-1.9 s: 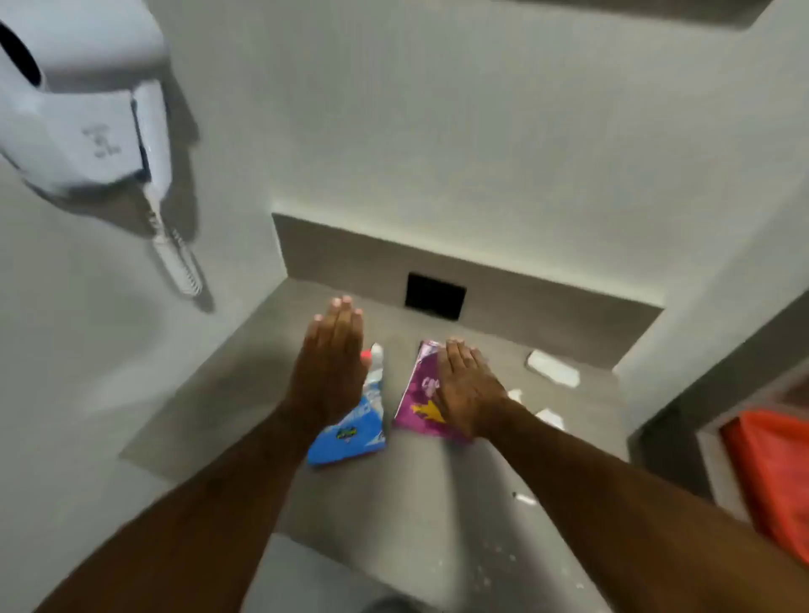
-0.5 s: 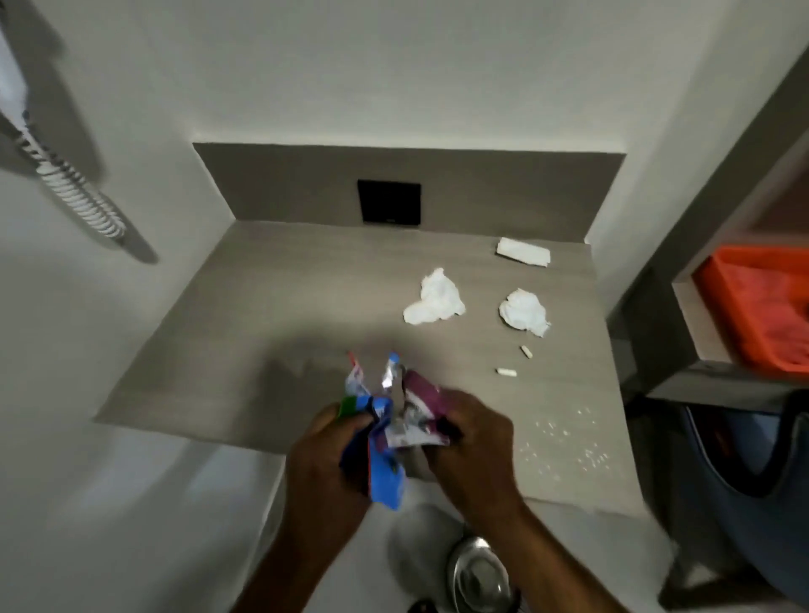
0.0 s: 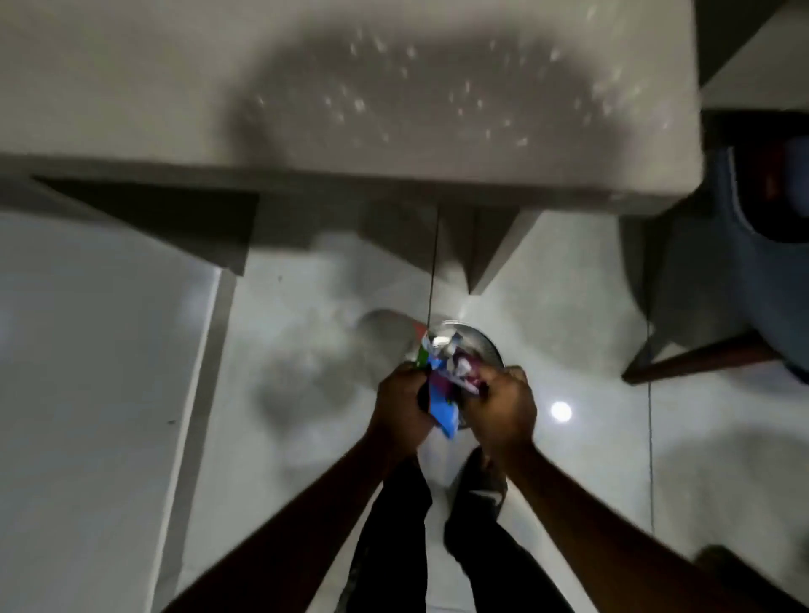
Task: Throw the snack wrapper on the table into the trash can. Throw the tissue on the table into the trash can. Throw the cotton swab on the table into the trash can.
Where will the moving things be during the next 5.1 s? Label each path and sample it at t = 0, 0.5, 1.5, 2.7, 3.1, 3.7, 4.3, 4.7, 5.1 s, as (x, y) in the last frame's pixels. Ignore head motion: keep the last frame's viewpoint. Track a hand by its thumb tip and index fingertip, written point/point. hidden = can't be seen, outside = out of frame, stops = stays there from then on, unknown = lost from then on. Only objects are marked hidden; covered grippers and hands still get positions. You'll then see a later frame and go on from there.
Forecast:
blue snack wrapper: (440, 398) (452, 389) hidden hidden hidden (453, 371) stops
purple snack wrapper: (463, 370) (462, 351) hidden hidden hidden hidden hidden hidden hidden
large crumpled white tissue: outside outside outside outside (537, 234) (450, 358) hidden hidden hidden
round crumpled white tissue: outside outside outside outside (599, 222) (477, 366) hidden hidden hidden
left hand: (452, 418)/(451, 393) (446, 380)/(446, 364) unknown

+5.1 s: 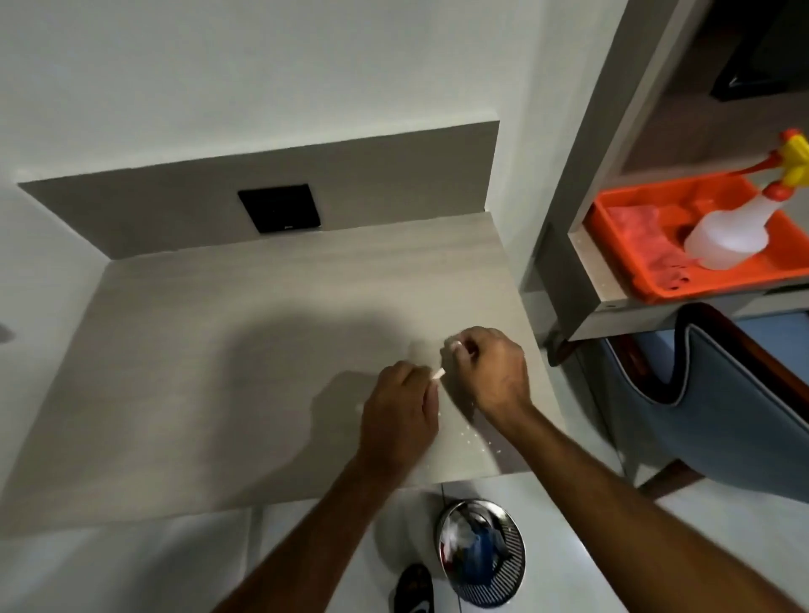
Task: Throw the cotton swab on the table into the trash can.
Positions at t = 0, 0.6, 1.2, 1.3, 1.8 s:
white cotton swab: (437, 374) (480, 554) hidden hidden hidden
left hand: (429, 382)/(429, 381) (477, 563)/(476, 572) (511, 563)/(511, 524) (529, 546)/(531, 504) (531, 335)/(496, 268)
right hand: (460, 345)/(455, 347) (505, 560)/(506, 560) (523, 566)/(537, 530) (539, 561)/(558, 516) (620, 345)/(658, 305)

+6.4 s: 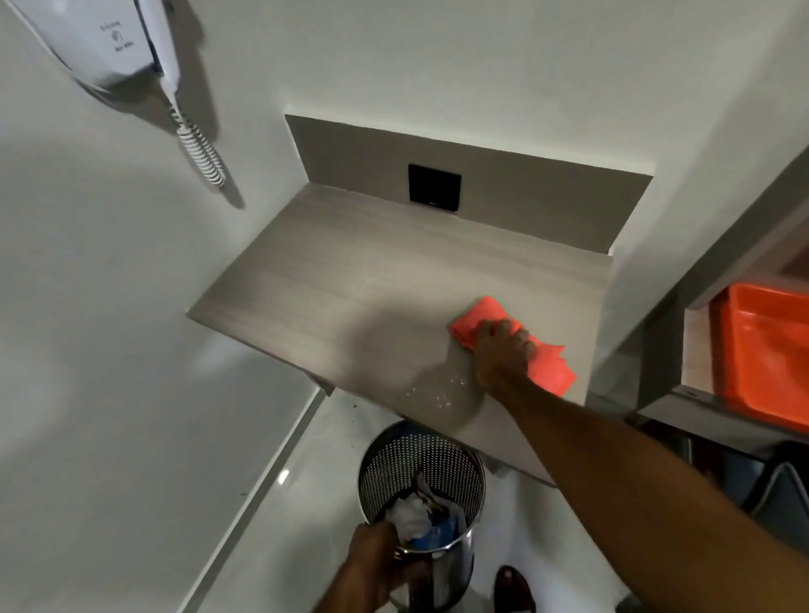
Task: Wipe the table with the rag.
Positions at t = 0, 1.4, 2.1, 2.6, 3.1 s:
red rag: (516, 345) (479, 513) (472, 497) (666, 334) outside
metal mesh trash can: (421, 499) (464, 549) (494, 577) (494, 577) hidden
left hand: (415, 544)/(416, 538) (453, 568)/(452, 561) (474, 510)/(491, 499) (664, 252)/(696, 242) outside
right hand: (490, 347)/(493, 330) (494, 530)/(496, 498) (446, 564)/(521, 458) (676, 373)/(673, 353) outside

